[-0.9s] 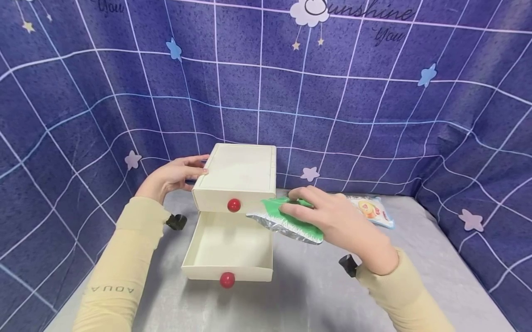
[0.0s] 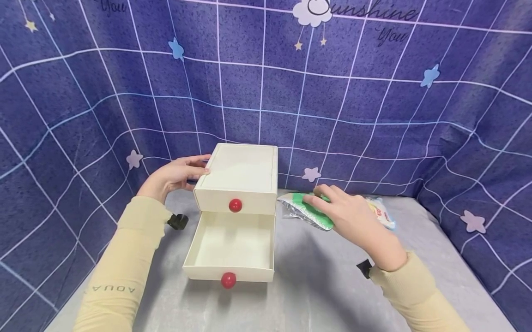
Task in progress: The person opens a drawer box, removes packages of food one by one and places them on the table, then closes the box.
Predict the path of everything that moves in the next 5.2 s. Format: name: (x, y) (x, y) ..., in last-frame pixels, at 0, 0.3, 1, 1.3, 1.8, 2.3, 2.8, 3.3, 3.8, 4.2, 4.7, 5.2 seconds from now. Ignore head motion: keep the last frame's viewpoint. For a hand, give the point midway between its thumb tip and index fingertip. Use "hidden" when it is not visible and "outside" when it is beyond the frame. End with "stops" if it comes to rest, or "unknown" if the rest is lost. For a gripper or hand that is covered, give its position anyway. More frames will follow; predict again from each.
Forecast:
plain green food packet: (309, 210) (311, 211) (307, 214) (306, 220) (304, 223) (304, 226) (309, 229) (311, 231) stops
right hand: (308, 203) (310, 203) (307, 210) (304, 214) (301, 218) (300, 220) (298, 221) (296, 223) (296, 230) (291, 235) (292, 243) (294, 245)

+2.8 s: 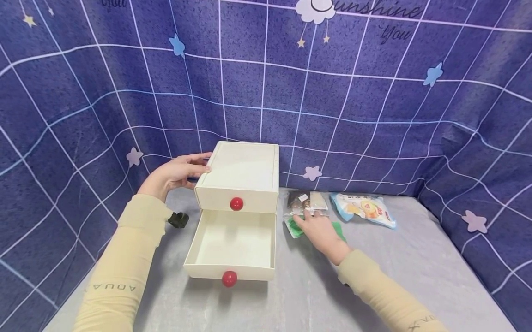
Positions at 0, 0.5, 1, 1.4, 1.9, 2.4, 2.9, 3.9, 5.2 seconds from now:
right hand: (299, 220) (297, 222) (297, 229) (292, 234) (293, 242) (295, 244) (291, 243) (282, 239) (237, 273)

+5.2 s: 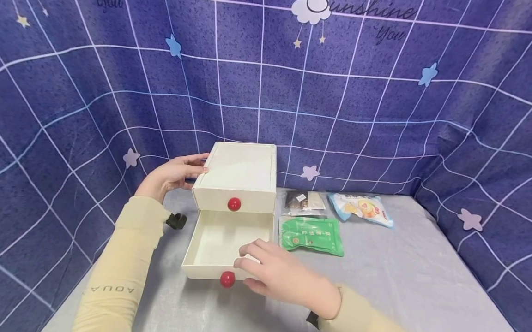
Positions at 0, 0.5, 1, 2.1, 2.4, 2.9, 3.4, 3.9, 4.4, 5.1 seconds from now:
white middle drawer with red knob: (229, 254) (229, 254) (229, 254) (230, 255) (231, 252) (231, 247) (232, 240) (234, 234) (235, 231) (236, 226)
right hand: (235, 272) (221, 282) (217, 286) (218, 285) (219, 280) (220, 268) (222, 257) (223, 249) (224, 244) (226, 236)

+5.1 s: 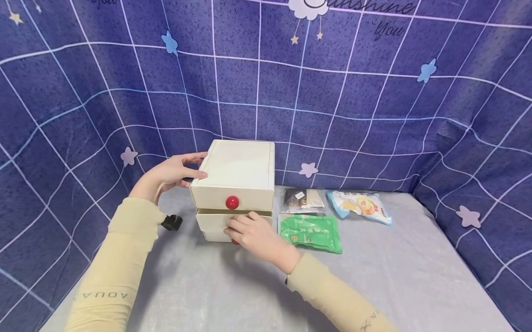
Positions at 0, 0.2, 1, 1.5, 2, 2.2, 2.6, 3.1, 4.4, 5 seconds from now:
right hand: (223, 232) (224, 230) (225, 226) (226, 236) (230, 245) (230, 246) (228, 247) (228, 243) (229, 242) (224, 254)

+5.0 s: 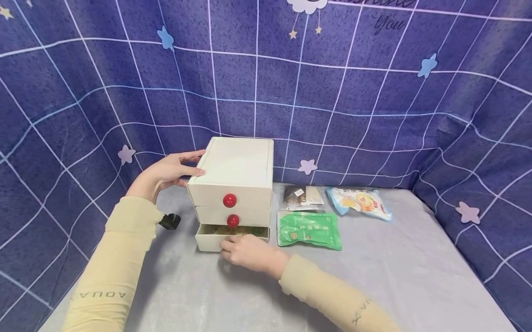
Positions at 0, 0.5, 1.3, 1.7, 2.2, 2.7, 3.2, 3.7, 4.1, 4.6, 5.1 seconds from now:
white bottom drawer with red knob: (233, 239) (231, 245) (229, 256) (228, 259) stops
green and brown soup packet: (233, 231) (233, 231) (233, 231) (233, 231) (233, 231) (233, 231) (233, 231) (233, 231) (233, 231) (225, 251) (226, 251)
right hand: (223, 252) (219, 262) (217, 281) (217, 289) (217, 290) (216, 279) (226, 264) (234, 259) (232, 263) (224, 266) (223, 267)

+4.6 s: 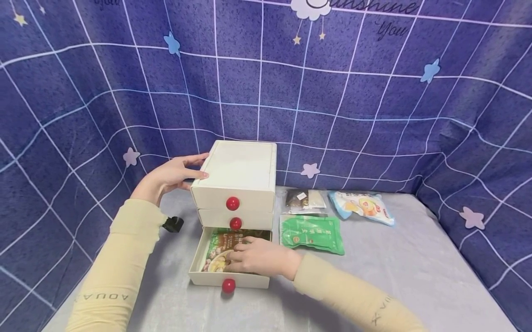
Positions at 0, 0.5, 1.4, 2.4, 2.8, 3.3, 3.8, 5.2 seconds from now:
green and brown soup packet: (231, 252) (232, 251) (232, 251) (229, 250) (228, 249) (228, 250) (239, 246) (299, 227)
right hand: (227, 268) (226, 270) (224, 264) (228, 255) (227, 253) (230, 250) (240, 246) (309, 222)

